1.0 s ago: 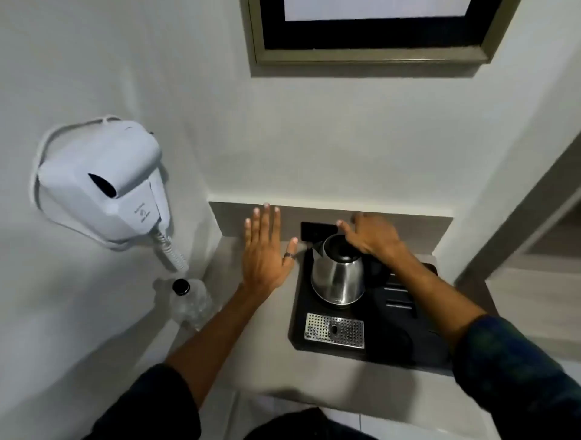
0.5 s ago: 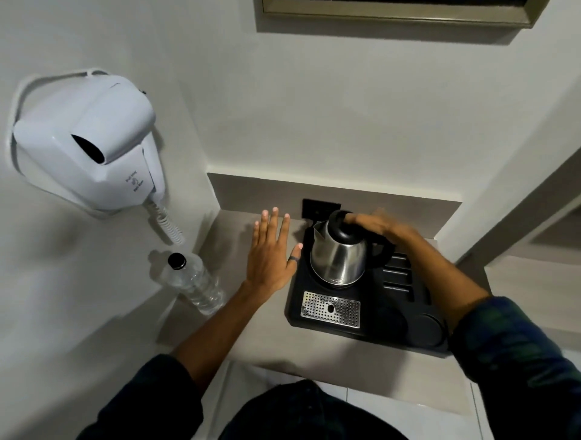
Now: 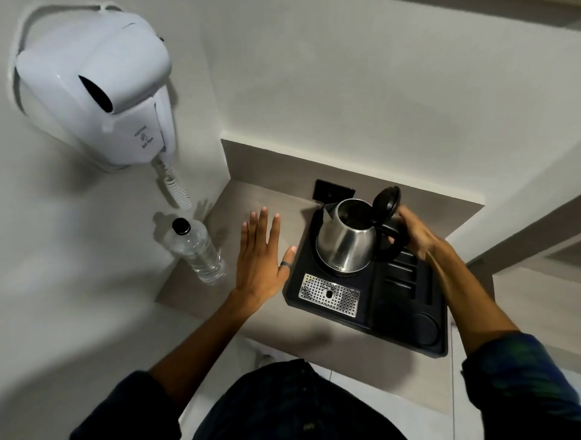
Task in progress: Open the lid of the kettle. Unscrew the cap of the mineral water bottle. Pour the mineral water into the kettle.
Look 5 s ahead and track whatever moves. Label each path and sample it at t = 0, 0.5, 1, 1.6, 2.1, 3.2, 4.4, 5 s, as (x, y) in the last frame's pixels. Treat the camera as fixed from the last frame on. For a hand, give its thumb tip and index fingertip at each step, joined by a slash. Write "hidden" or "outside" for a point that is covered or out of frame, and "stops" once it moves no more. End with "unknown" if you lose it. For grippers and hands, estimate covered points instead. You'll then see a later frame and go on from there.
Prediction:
steel electric kettle: (348, 237) (276, 217) (253, 233) stops
clear plastic water bottle: (199, 251) (199, 251) (199, 251) (199, 251) (199, 251) (188, 255) (195, 248) (204, 239)
black bottle cap: (182, 226) (182, 226) (180, 228) (170, 227) (249, 294) (237, 289) stops
left hand: (290, 246)/(272, 213) (215, 240)/(175, 219) (186, 236)/(178, 215) (178, 226)/(170, 213) (254, 280)/(247, 291) (227, 249)/(209, 223) (230, 243)/(215, 222) (238, 234)/(214, 209)
right hand: (390, 200)/(373, 228) (307, 177)/(296, 198) (273, 196)/(282, 195) (261, 210)/(269, 178) (261, 212)/(269, 180) (260, 213)/(268, 178) (261, 213)/(268, 179) (254, 215)/(258, 179)

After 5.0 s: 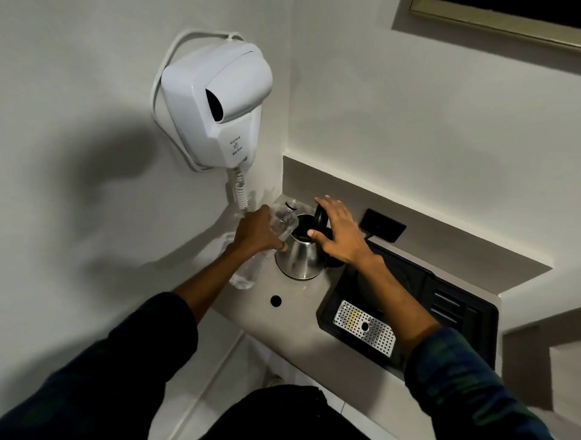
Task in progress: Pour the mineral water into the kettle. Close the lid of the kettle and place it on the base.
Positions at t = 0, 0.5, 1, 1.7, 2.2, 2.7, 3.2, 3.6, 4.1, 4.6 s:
steel electric kettle: (302, 249) (299, 250) (298, 246) (298, 246) (298, 246) (303, 247) (334, 231) (393, 273) (397, 275) (397, 277)
clear plastic water bottle: (261, 247) (252, 250) (248, 253) stops
black bottle cap: (276, 301) (276, 301) (276, 301) (291, 276) (243, 224) stops
left hand: (289, 247)/(271, 220) (270, 256)/(248, 231) (265, 297)/(247, 287) (296, 280)/(293, 267) (251, 227)/(240, 217) (288, 251)/(256, 217) (320, 251)/(297, 214) (347, 250)/(335, 213) (361, 259)/(352, 224) (361, 260)/(355, 226)
right hand: (308, 233)/(317, 199) (293, 245)/(292, 215) (302, 255)/(311, 228) (304, 258)/(314, 231) (305, 258)/(314, 231) (323, 247)/(327, 227) (365, 231)/(365, 223) (427, 274)/(429, 265) (434, 278)/(442, 269) (447, 298)/(467, 272)

